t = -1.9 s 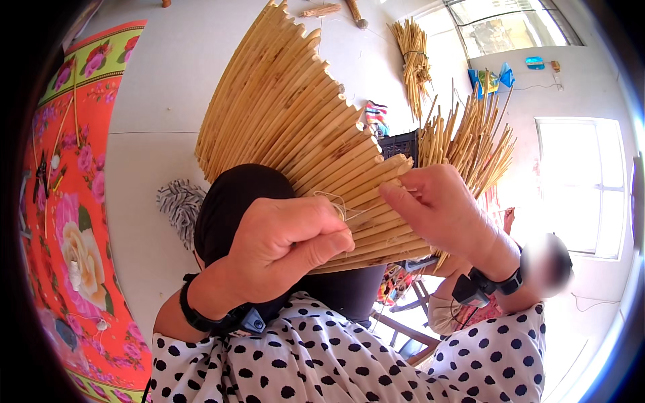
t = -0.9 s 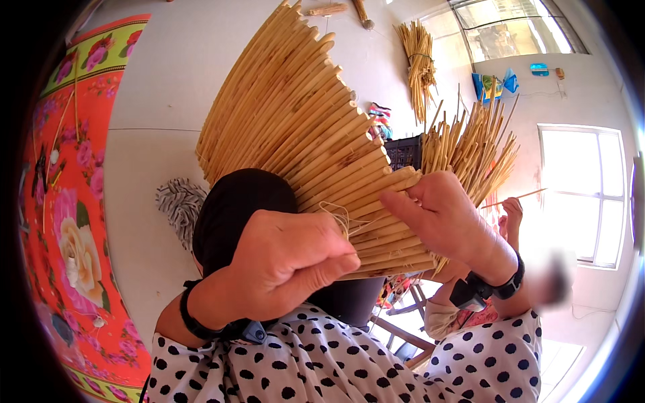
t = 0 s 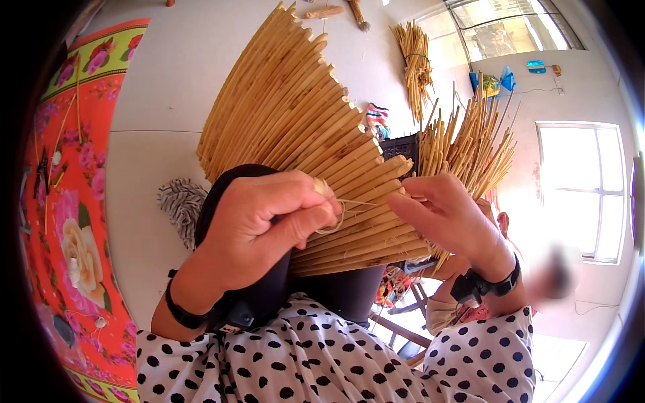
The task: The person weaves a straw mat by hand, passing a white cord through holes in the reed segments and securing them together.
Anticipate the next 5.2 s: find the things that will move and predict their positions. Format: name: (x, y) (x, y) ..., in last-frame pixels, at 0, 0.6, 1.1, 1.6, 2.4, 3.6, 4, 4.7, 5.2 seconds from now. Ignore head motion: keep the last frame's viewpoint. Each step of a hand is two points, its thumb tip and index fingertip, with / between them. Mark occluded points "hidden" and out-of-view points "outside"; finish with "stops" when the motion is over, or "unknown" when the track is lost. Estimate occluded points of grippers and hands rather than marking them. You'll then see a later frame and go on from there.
woven reed mat: (299, 141) (306, 152) (304, 149) (307, 150) (309, 151) (311, 152) (307, 163) (271, 207) (294, 183)
white cord: (343, 207) (305, 209) (265, 183) (267, 183) (268, 180) (273, 184) (272, 195) hidden hidden
long metal needle: hidden hidden (357, 214) (350, 218) (358, 217) (356, 218) (337, 234) hidden hidden
left hand: (324, 213)/(322, 217) (283, 228)/(277, 217) (339, 222)/(336, 217) (325, 229)/(332, 218) (321, 230)/(341, 217) (315, 236)/(339, 218) (298, 249)/(324, 233) (234, 328)/(250, 312) (251, 312)/(266, 300)
right hand: (393, 202)/(415, 215) (383, 250)/(400, 202) (357, 231)/(378, 215) (356, 230)/(377, 220) (352, 231)/(369, 223) (350, 231)/(370, 218) (339, 242)/(364, 223) (315, 324)/(321, 285) (332, 317)/(339, 280)

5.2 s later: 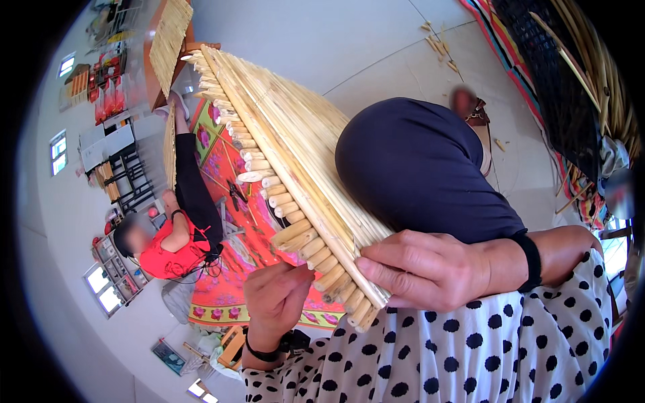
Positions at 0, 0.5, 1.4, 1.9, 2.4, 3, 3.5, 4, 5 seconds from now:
woven reed mat: (294, 166) (293, 163) (316, 153) (321, 144) (302, 139) (311, 141) (314, 140) (313, 139) (298, 148)
white cord: hidden hidden (298, 198) (300, 199) (302, 192) (310, 197) (319, 189) (318, 190) (306, 200)
left hand: (308, 274)/(308, 268) (303, 275)/(305, 269) (348, 257)/(363, 235) (351, 257)/(370, 233) (363, 248)/(374, 234) (353, 256)/(357, 243) (369, 248)/(376, 234) (369, 251)/(376, 237) (364, 247)/(353, 242)
right hand: (393, 288)/(365, 259) (397, 288)/(364, 257) (404, 264)/(404, 227) (417, 259)/(416, 225) (386, 252)/(422, 246) (393, 230)/(425, 250) (395, 232)/(425, 247) (394, 231)/(421, 247) (380, 232)/(416, 247)

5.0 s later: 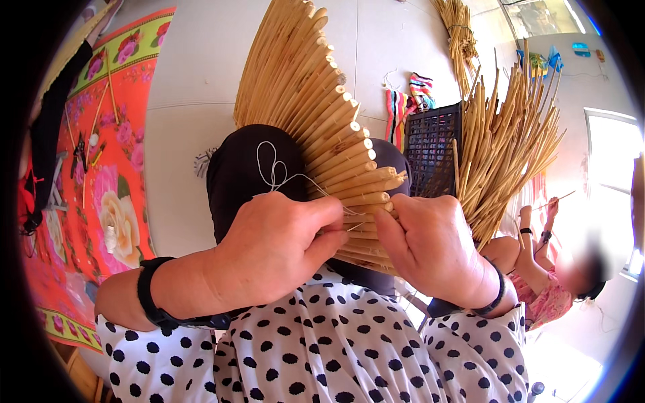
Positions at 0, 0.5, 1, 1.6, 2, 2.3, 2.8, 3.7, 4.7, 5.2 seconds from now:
woven reed mat: (317, 126) (325, 130) (341, 143) (346, 134) (340, 131) (337, 130) (343, 128) (344, 129) (257, 145) (327, 65)
white cord: (279, 176) (279, 178) (287, 175) (299, 148) (298, 146) hidden hidden hidden hidden hidden
long metal needle: (353, 228) (339, 227) (315, 229) hidden hidden hidden hidden (368, 212) hidden hidden
left hand: (337, 236)/(327, 230) (317, 240)/(320, 232) (292, 243)/(304, 230) (286, 234)/(299, 228) (290, 235)/(299, 230) (287, 235)/(294, 231) (288, 237)/(294, 239) (324, 240)/(344, 227) (193, 123)/(185, 65) (277, 246)/(185, 149)
right hand: (376, 217)/(401, 231) (367, 228)/(391, 232) (359, 286)/(377, 221) (366, 292)/(375, 225) (363, 292)/(373, 226) (362, 291)/(371, 225) (364, 289)/(373, 217) (351, 284)/(370, 218) (343, 291)/(347, 268) (362, 230)/(351, 208)

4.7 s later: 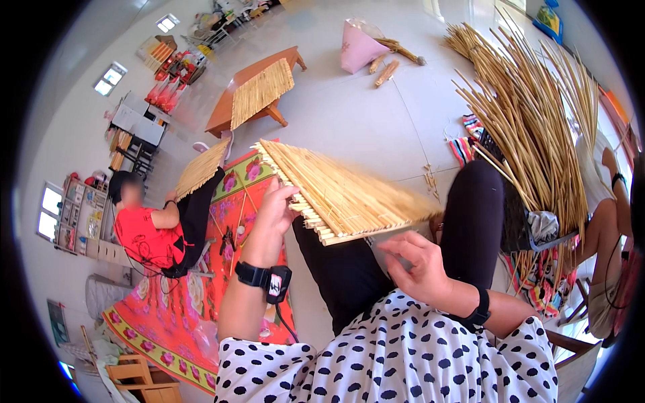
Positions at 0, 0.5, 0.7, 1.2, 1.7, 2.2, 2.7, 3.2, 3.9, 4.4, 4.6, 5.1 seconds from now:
woven reed mat: (338, 196) (337, 145) (339, 131) (347, 116) (364, 105) (391, 100) (417, 169) (421, 182) (399, 170) (382, 157) (386, 154) (395, 165)
long metal needle: hidden hidden hidden hidden hidden hidden hidden hidden (397, 206) (380, 212) (373, 215) hidden
left hand: (300, 187)/(291, 167) (336, 225)/(296, 194) (348, 241)/(316, 204) (345, 229)/(339, 212) (359, 221)/(359, 202) (380, 210)/(387, 209) (406, 231)/(421, 254) (413, 241)/(422, 266) (386, 194)/(381, 191) (376, 214)/(367, 211) (339, 217)/(331, 215) (322, 218)/(320, 218)
right hand: (387, 260)/(382, 239) (409, 228)/(403, 220) (415, 241)/(410, 222) (419, 242)/(416, 217) (438, 234)/(436, 209) (448, 236)/(448, 212) (454, 211)/(451, 204) (443, 164)/(448, 170) (396, 161)/(414, 168) (377, 168)/(390, 180) (383, 163)/(391, 175) (404, 151)/(423, 157)

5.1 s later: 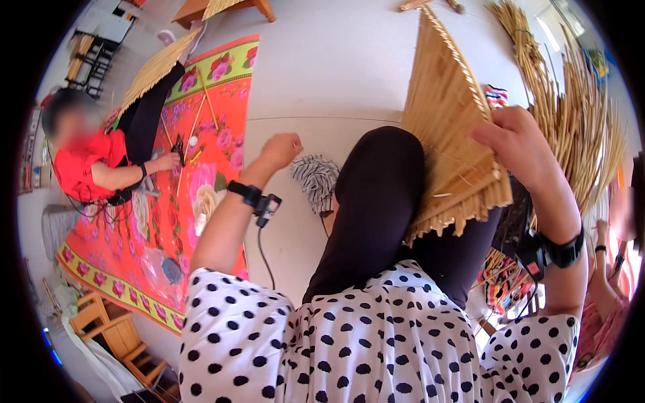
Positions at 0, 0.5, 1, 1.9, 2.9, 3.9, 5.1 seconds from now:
woven reed mat: (453, 136) (444, 127) (454, 133) (455, 117) (447, 115) (457, 138) (457, 138)
white cord: hidden hidden hidden (446, 190) (436, 190) (372, 177) hidden
striped cloth: (315, 179) (329, 179) (308, 181) (441, 205) (415, 192) (324, 160) (329, 162)
left hand: (301, 146)/(297, 144) (325, 183)/(320, 187) (288, 162)/(298, 152) (425, 189)/(413, 185) (414, 181)/(417, 188) (325, 146)/(333, 147) (453, 148)/(464, 130)
right hand: (476, 128)/(489, 144) (495, 136)/(497, 151) (484, 129)/(494, 143) (446, 138)/(445, 143) (441, 145)/(442, 139) (435, 192)/(419, 177) (523, 162)/(518, 140)

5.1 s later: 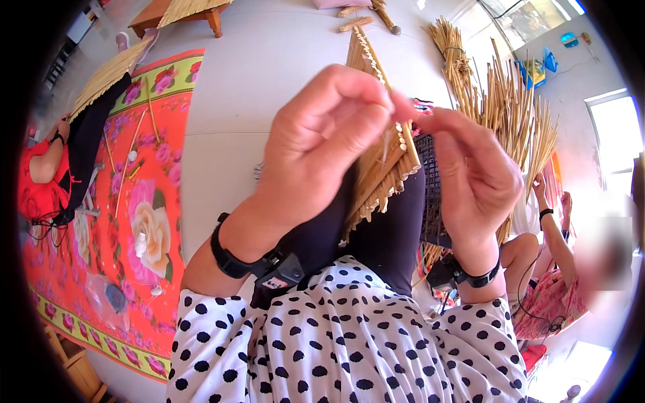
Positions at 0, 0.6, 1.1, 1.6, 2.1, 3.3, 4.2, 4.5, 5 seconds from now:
woven reed mat: (381, 146) (381, 146) (381, 146) (379, 123) (368, 119) (366, 124) (371, 131) stops
white cord: hidden (376, 177) (308, 172) (359, 168) hidden (349, 145) (323, 153) (326, 155) (332, 153)
long metal needle: (386, 146) (309, 167) hidden hidden hidden (317, 172) (240, 160) hidden hidden
left hand: (381, 115)/(389, 103) (305, 175)/(311, 160) (169, 168)/(167, 173) (311, 175)/(320, 167) (289, 128)/(309, 144) (353, 161)/(355, 180) (248, 172)/(258, 166) (334, 198)/(337, 208) (348, 191)/(351, 203)
right hand: (441, 131)/(434, 114) (389, 205)/(389, 194) (390, 206)/(396, 192) (368, 211)/(383, 181) (348, 201)/(372, 165) (373, 187)/(384, 178) (408, 217)/(420, 195) (376, 216)/(399, 181) (389, 206)/(402, 200)

